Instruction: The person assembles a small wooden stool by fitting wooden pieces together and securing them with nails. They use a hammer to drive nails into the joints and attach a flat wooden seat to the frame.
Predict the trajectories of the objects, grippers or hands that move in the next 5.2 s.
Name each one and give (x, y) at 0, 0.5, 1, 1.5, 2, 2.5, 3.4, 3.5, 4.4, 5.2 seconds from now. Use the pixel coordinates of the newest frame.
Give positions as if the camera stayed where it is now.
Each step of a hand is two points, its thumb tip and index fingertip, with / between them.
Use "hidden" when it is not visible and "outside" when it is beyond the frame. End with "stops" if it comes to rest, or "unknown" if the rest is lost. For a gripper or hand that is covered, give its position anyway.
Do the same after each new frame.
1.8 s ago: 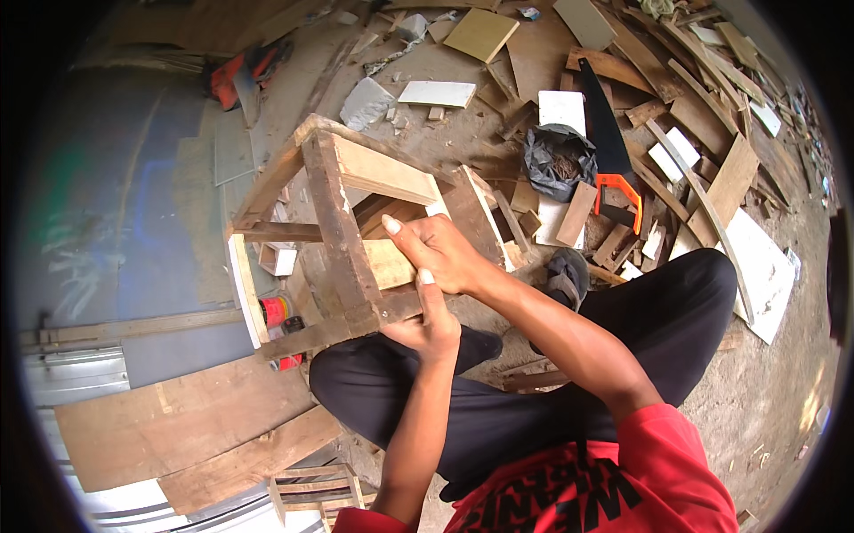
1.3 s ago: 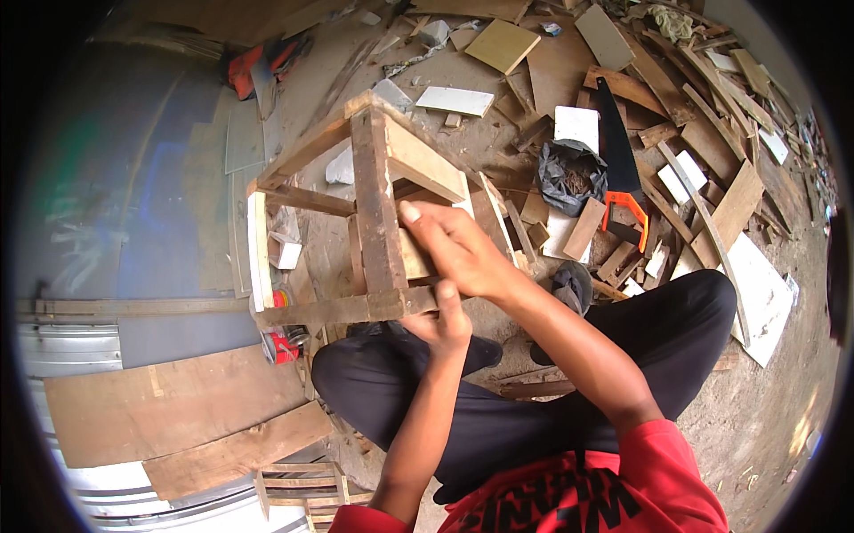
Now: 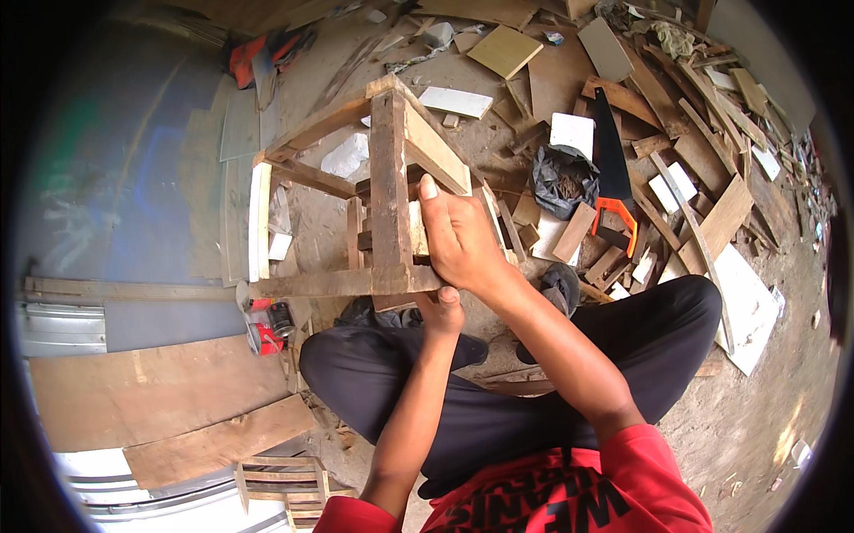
wooden stool frame: (367, 200) (363, 201) (370, 203) (370, 201) (381, 203) (376, 206) (378, 201) (378, 203) (355, 206) (345, 222)
pale yellow wooden plank: (419, 232) (416, 237) (414, 239) (436, 244) (424, 255) (421, 265) (419, 261) (420, 263) (396, 263) (371, 298)
left hand: (445, 299)/(418, 240) (441, 291)/(418, 234) (428, 290)/(413, 226) (435, 297)/(409, 222) (438, 276)/(416, 219) (441, 282)/(418, 224) (434, 282)/(413, 225) (434, 282)/(411, 225) (366, 272)/(349, 222) (344, 306)/(358, 246)
right hand: (423, 185)/(426, 223) (416, 189)/(419, 229) (410, 196)/(413, 232) (461, 210)/(427, 199) (448, 299)/(455, 230) (441, 299)/(453, 241) (428, 290)/(439, 235) (428, 290)/(438, 235) (449, 259)/(441, 241) (487, 240)/(488, 231)

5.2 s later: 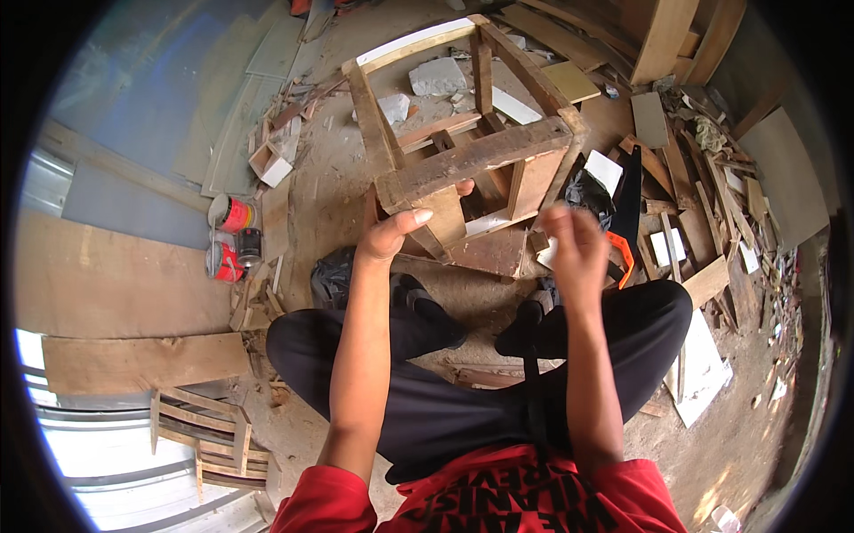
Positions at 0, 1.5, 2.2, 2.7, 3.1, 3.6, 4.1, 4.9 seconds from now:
wooden stool frame: (458, 137) (415, 139) (434, 142) (434, 140) (434, 148) (440, 144) (447, 162) (447, 162)
pale yellow wooden plank: (446, 220) (490, 196) (511, 199) (503, 194) (495, 200) (502, 197) stops
left hand: (420, 216)/(449, 168) (505, 197)/(498, 160) (522, 216)/(505, 172) (519, 224)/(506, 159) (501, 223)/(495, 173) (503, 216)/(499, 165) (484, 257)/(463, 257) (519, 297)/(520, 287)
right hand: (557, 213)/(550, 209) (508, 31)/(483, 37) (540, 131)/(521, 128) (463, 249)/(500, 184) (454, 240)/(486, 196) (453, 234)/(492, 189) (573, 220)/(568, 222) (591, 217)/(593, 215)

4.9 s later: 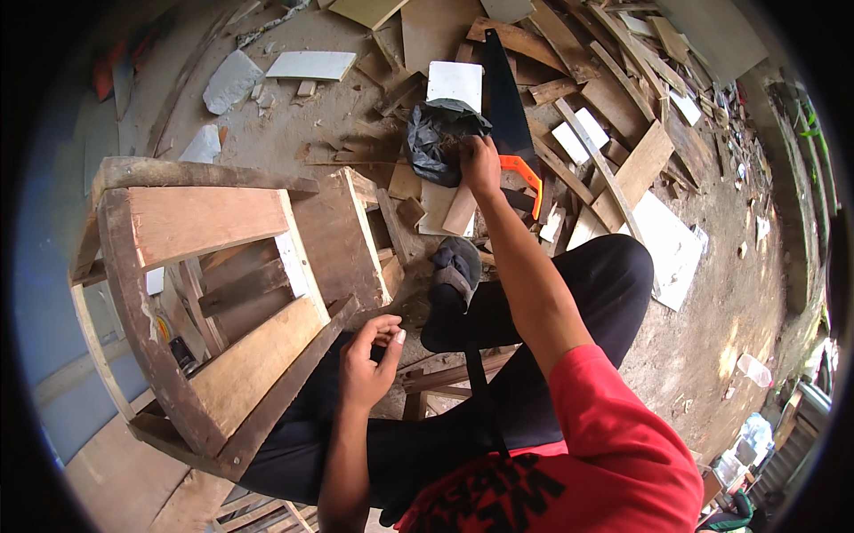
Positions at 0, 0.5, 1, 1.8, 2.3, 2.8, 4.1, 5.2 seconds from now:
small metal nail: hidden hidden hidden hidden hidden hidden (442, 182) (465, 333)
left hand: (399, 334)/(396, 320) (421, 338)/(417, 325) (426, 336)/(420, 325) (429, 338)/(423, 325) (429, 339)/(422, 325) (428, 338)/(421, 324) (404, 231)/(418, 217) (455, 344)/(453, 332)
right hand: (465, 145)/(467, 141) (460, 139)/(462, 138) (469, 142)/(460, 134) (478, 131)/(473, 124) (468, 142)/(469, 141) (459, 142)/(465, 134) (461, 178)/(444, 174) (498, 256)/(499, 241)

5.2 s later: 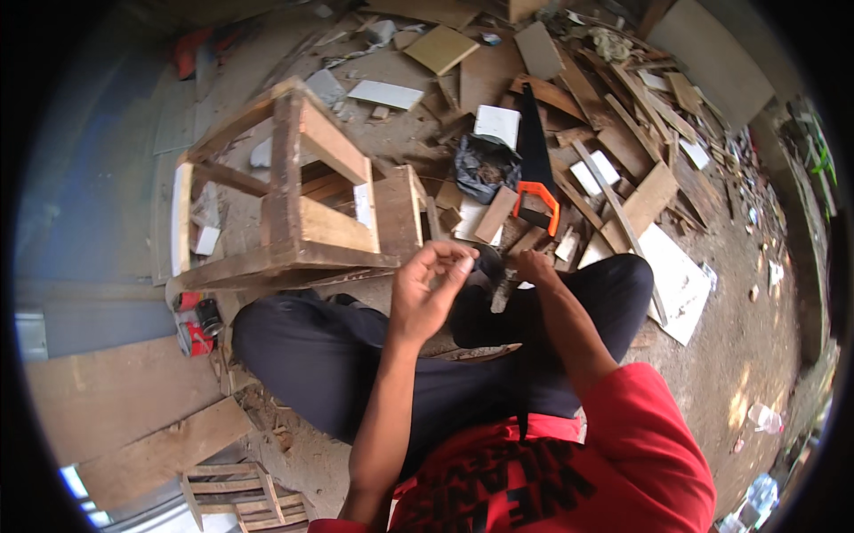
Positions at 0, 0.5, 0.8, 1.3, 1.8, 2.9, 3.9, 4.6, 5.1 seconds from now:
claw hammer with wooden handle: (514, 274) (494, 225) (484, 226) (482, 225) (489, 231) (491, 240) (481, 240) (294, 151) (298, 157)
small metal nail: (475, 256) (256, 179) (282, 199) (288, 206) (295, 200) (276, 222) (284, 234) (306, 216) (289, 214)
left hand: (467, 262)/(467, 255) (255, 198)/(247, 175) (273, 211)/(269, 192) (284, 218)/(282, 205) (292, 211)/(284, 206) (260, 227)/(260, 215) (269, 235)/(262, 220) (295, 228)/(287, 217) (280, 224)/(279, 217)
right hand: (518, 276)/(520, 263) (499, 235)/(509, 227) (488, 239)/(504, 227) (485, 237)/(496, 222) (491, 241)/(503, 228) (504, 250)/(510, 242) (491, 252)/(503, 244) (421, 209)/(425, 168) (399, 229)/(406, 182)

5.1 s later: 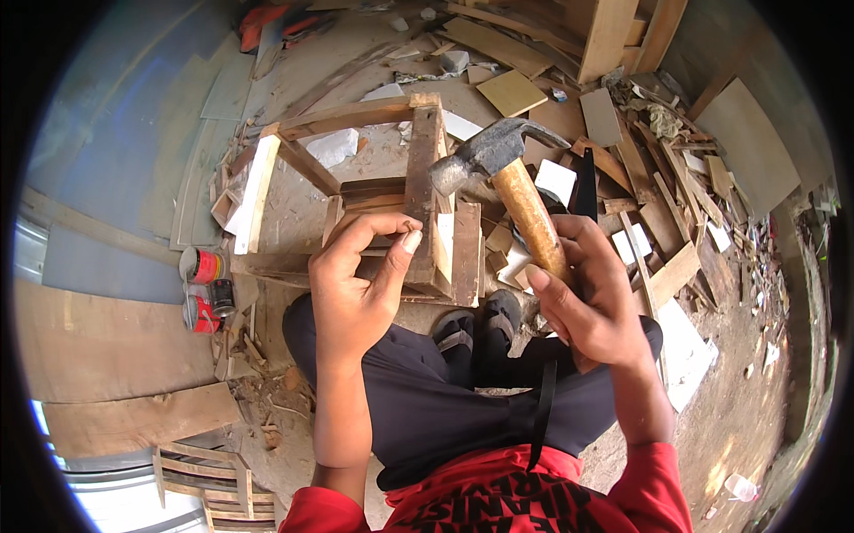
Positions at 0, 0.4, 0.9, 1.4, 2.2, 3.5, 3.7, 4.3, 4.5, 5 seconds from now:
claw hammer with wooden handle: (519, 195) (511, 204) (490, 200) (486, 208) (495, 236) (491, 250) (514, 234) (497, 238) (506, 237) (508, 228)
left hand: (407, 237)/(405, 228) (410, 240)/(406, 230) (415, 244)/(412, 232) (420, 249)/(415, 233) (426, 259)/(424, 251) (422, 256)/(417, 246) (422, 256)/(419, 247) (442, 293)/(413, 233) (451, 297)/(415, 220) (453, 295)/(415, 214)
right hand: (535, 275)/(538, 233) (529, 285)/(537, 245) (521, 286)/(531, 236) (552, 280)/(539, 200) (578, 300)/(537, 218) (573, 308)/(539, 228) (571, 301)/(543, 215) (566, 305)/(535, 219) (573, 305)/(535, 215) (568, 296)/(547, 211)

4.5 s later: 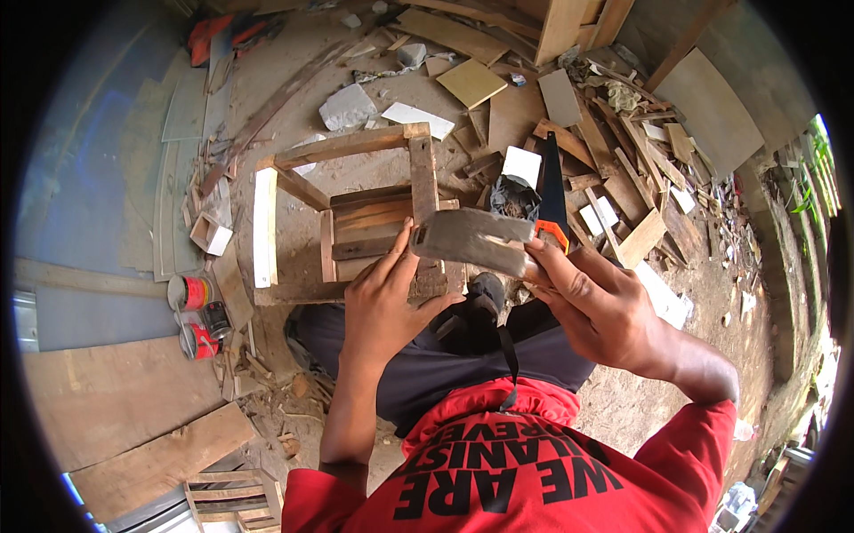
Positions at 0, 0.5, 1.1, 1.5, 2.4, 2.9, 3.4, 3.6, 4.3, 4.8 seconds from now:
claw hammer with wooden handle: (503, 256) (504, 249) (517, 241) (487, 265) (496, 260) (531, 237) (529, 273) (517, 289) (565, 271) (490, 274)
left hand: (456, 298)/(418, 239) (458, 297)/(418, 234) (457, 293)/(420, 236) (457, 297)/(423, 235) (456, 298)/(421, 231) (439, 253)/(407, 216) (429, 231)/(406, 246) (413, 172)/(413, 198) (457, 164)/(456, 208) (457, 162)/(454, 209)
right hand: (557, 298)/(526, 243) (552, 292)/(534, 239) (546, 288)/(527, 235) (544, 301)/(517, 246) (546, 305)/(525, 246) (543, 289)/(544, 269) (535, 316)/(527, 291) (536, 343)/(523, 301) (556, 364)/(523, 325) (536, 331)/(523, 328)

